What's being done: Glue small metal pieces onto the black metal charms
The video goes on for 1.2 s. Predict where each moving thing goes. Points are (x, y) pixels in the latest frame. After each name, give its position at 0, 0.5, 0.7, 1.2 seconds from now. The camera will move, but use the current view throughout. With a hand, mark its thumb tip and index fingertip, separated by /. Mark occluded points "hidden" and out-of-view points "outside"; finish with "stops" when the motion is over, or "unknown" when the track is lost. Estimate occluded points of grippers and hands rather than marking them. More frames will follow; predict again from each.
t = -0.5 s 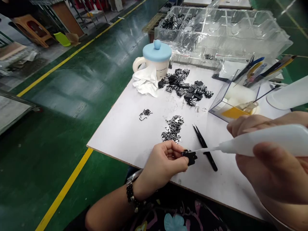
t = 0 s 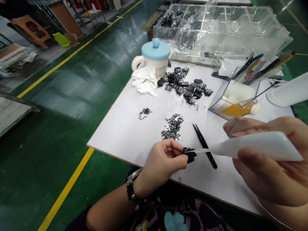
white glue bottle: (257, 146) (257, 147) (266, 147) (271, 147)
right hand: (237, 149)/(253, 148) (234, 151)/(254, 150) (249, 148)/(261, 148) (255, 147)/(263, 146)

